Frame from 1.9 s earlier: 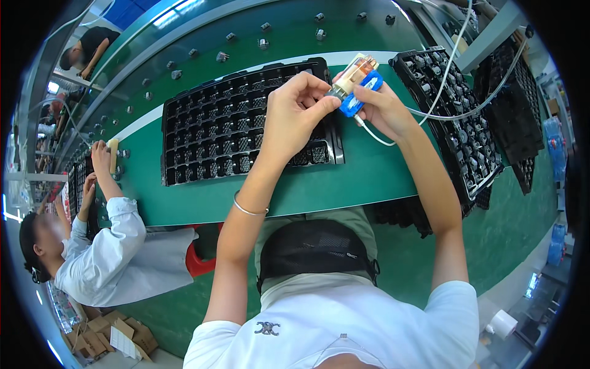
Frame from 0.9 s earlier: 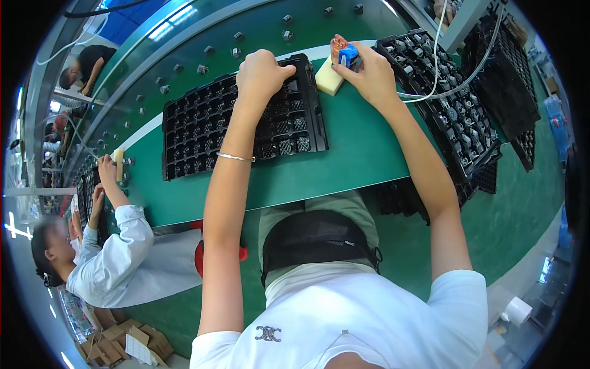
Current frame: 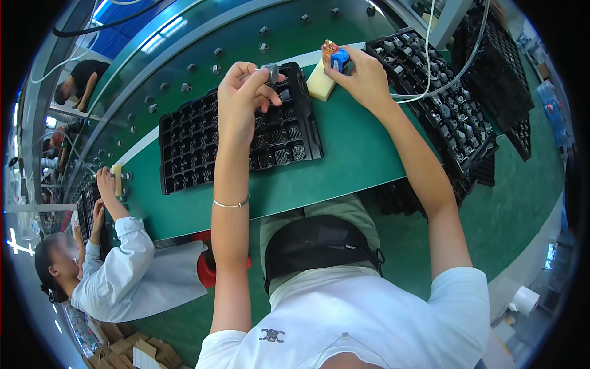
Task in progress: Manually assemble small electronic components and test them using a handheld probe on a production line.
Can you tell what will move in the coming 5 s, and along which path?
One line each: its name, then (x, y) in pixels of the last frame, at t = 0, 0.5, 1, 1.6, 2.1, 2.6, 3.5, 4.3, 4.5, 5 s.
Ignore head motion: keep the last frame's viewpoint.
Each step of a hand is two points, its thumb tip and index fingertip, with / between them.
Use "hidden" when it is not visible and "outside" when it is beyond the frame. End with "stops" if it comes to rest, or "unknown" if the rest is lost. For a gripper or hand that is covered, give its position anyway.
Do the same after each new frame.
blue and cream handheld tester with white cable: (335, 56) (338, 56) (310, 20) (325, 74) (352, 56) (338, 56) (333, 55) (318, 19) (321, 40) (316, 75)
small gray two-pin plug: (271, 72) (262, 96) (256, 93) (287, 94) hidden hidden hidden hidden (282, 20) (282, 20)
small gray two-pin plug: hidden hidden hidden hidden hidden hidden (281, 87) (253, 84) (272, 86) (289, 90)
left hand: (268, 71)/(262, 73) (270, 91)/(280, 88) (273, 89)/(287, 81) (305, 99)/(299, 94) (300, 128)/(279, 99) (294, 94)/(266, 103) (288, 91)/(271, 88) (252, 91)/(246, 81) (270, 92)/(266, 81) (291, 100)/(285, 85)
right hand: (327, 71)/(338, 49) (329, 68)/(337, 47) (304, 29)/(312, 18) (316, 82)/(310, 74) (334, 61)/(337, 50) (329, 70)/(338, 49) (324, 71)/(336, 51) (308, 26)/(314, 13) (306, 39)/(306, 32) (307, 70)/(300, 67)

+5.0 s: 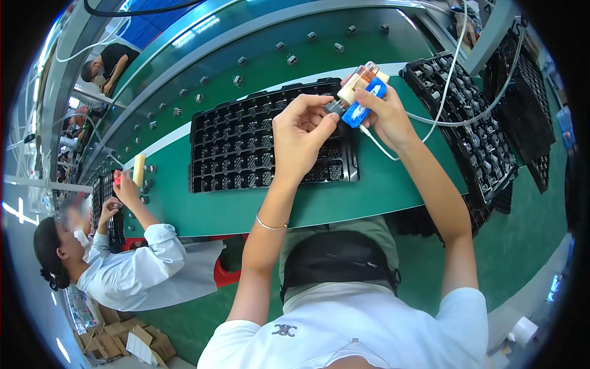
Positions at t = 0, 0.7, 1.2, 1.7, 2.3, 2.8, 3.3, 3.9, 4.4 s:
blue and cream handheld tester with white cable: (361, 94) (361, 98) (376, 74) (376, 77) (378, 75) (361, 44) (344, 25) (496, 110) (484, 103)
black plastic compartment tray: (271, 137) (271, 137) (274, 139) (134, 178) (214, 261) (239, 260) (307, 272) (438, 266) (459, 213)
left hand: (335, 117)/(330, 101) (345, 120)/(334, 106) (285, 190)/(278, 165) (161, 275)/(129, 240) (216, 343)/(192, 293) (236, 342)/(217, 297) (274, 352)/(268, 313) (432, 312)/(449, 293) (453, 236)/(469, 226)
right hand: (355, 89)/(345, 84) (358, 97)/(344, 93) (367, 83)/(377, 68) (367, 86)/(377, 72) (370, 86)/(380, 72) (353, 56)/(359, 40) (341, 34)/(347, 24) (493, 95)/(510, 86) (459, 118)/(458, 94)

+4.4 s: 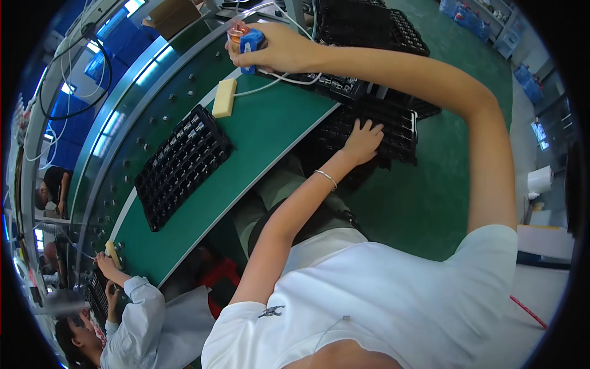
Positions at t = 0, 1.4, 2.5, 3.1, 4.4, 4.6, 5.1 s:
blue and cream handheld tester with white cable: (246, 43) (226, 82) (217, 91) (210, 101) (224, 81) stops
small gray two-pin plug: hidden hidden hidden hidden hidden (155, 157) (178, 135)
left hand: (372, 150)/(378, 132) (170, 161)/(162, 167) (157, 160)/(150, 170) (197, 126)/(195, 119) (162, 154)/(155, 167) (157, 153)/(153, 164) (177, 134)/(176, 133)
right hand: (233, 65)/(230, 54) (221, 88)/(215, 79) (211, 101)/(206, 89) (202, 99)/(201, 101) (220, 91)/(221, 78) (220, 95)/(220, 81) (219, 97)/(220, 81)

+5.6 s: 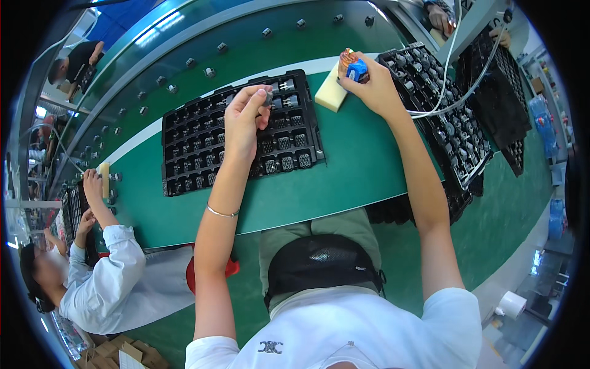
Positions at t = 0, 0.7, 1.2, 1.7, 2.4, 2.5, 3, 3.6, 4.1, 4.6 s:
blue and cream handheld tester with white cable: (353, 66) (315, 28) (327, 83) (328, 89) (353, 65) (356, 67) (352, 67) (351, 67) (315, 30) (319, 80)
small gray two-pin plug: (266, 96) (251, 95) (287, 104) (298, 108) hidden hidden hidden hidden hidden (286, 29)
small gray two-pin plug: hidden hidden hidden hidden hidden (226, 91) (271, 95) (268, 98) (264, 90) (289, 99)
left hand: (263, 90)/(270, 90) (263, 89)/(257, 89) (298, 101)/(290, 98) (309, 105)/(298, 102) (236, 91)/(217, 101) (234, 88)/(220, 97) (270, 91)/(270, 91) (265, 89)/(275, 91) (266, 90)/(267, 90) (295, 102)/(285, 98)
right hand: (340, 77)/(347, 58) (305, 37)/(313, 28) (314, 86)/(306, 77) (322, 90)/(312, 84) (341, 75)/(351, 61) (341, 78)/(353, 64) (340, 79)/(350, 64) (339, 76)/(348, 60) (308, 36)/(316, 26) (310, 82)/(305, 75)

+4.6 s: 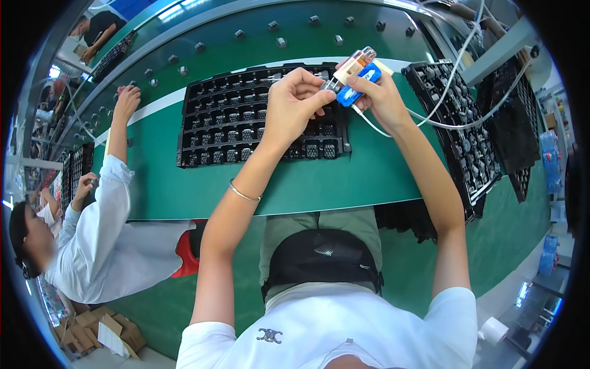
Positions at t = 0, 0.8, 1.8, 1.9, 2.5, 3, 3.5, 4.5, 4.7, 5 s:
blue and cream handheld tester with white cable: (357, 77) (400, 67) (384, 71) (384, 70) (352, 24) (363, 85) (396, 70) (383, 72) stops
small gray two-pin plug: (329, 89) hidden hidden hidden hidden (350, 22) stops
small gray two-pin plug: hidden hidden (310, 80) (306, 79) (303, 76) (341, 95) hidden hidden hidden hidden
left hand: (333, 92)/(323, 87) (288, 74)/(261, 74) (304, 74)/(304, 76) (302, 74)/(305, 75) (303, 73)/(303, 73) (340, 101)/(337, 92) (298, 85)/(272, 92) (316, 81)/(308, 81) (314, 80)/(310, 81) (312, 77)/(310, 79)
right hand: (350, 77)/(343, 70) (385, 71)/(394, 62) (373, 80)/(383, 67) (373, 78)/(382, 66) (345, 32)/(355, 23) (352, 86)/(351, 81) (381, 73)/(391, 66) (372, 80)/(383, 66) stops

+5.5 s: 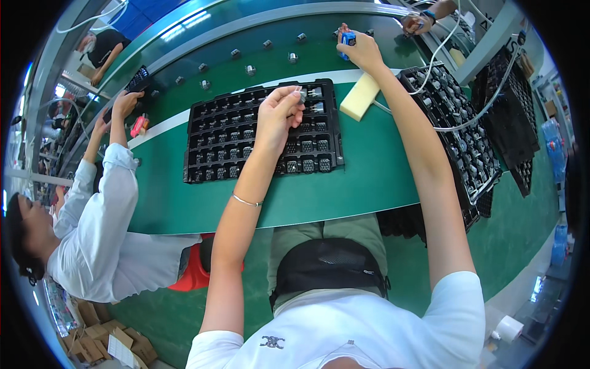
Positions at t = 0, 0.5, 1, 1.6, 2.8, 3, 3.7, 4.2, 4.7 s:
blue and cream handheld tester with white cable: (346, 39) (343, 73) (358, 101) (372, 80) (362, 64) (352, 41) (356, 92) (364, 94) (365, 93)
small gray two-pin plug: (301, 95) (314, 95) (338, 116) hidden hidden hidden hidden hidden hidden
small gray two-pin plug: hidden hidden hidden (279, 88) (305, 96) (311, 93) (336, 102) (347, 107) (347, 104)
left hand: (296, 93)/(298, 93) (313, 100)/(306, 97) (335, 116)/(326, 106) (286, 88)/(269, 91) (303, 91)/(307, 91) (305, 93)/(311, 89) (337, 109)/(330, 99) (347, 117)/(339, 107) (348, 115)/(338, 105)
right hand: (337, 46)/(345, 41) (329, 74)/(327, 69) (352, 100)/(344, 94) (361, 90)/(371, 74) (351, 72)/(359, 62) (343, 49)/(349, 41) (350, 89)/(349, 86) (361, 92)/(357, 91) (362, 89)/(355, 86)

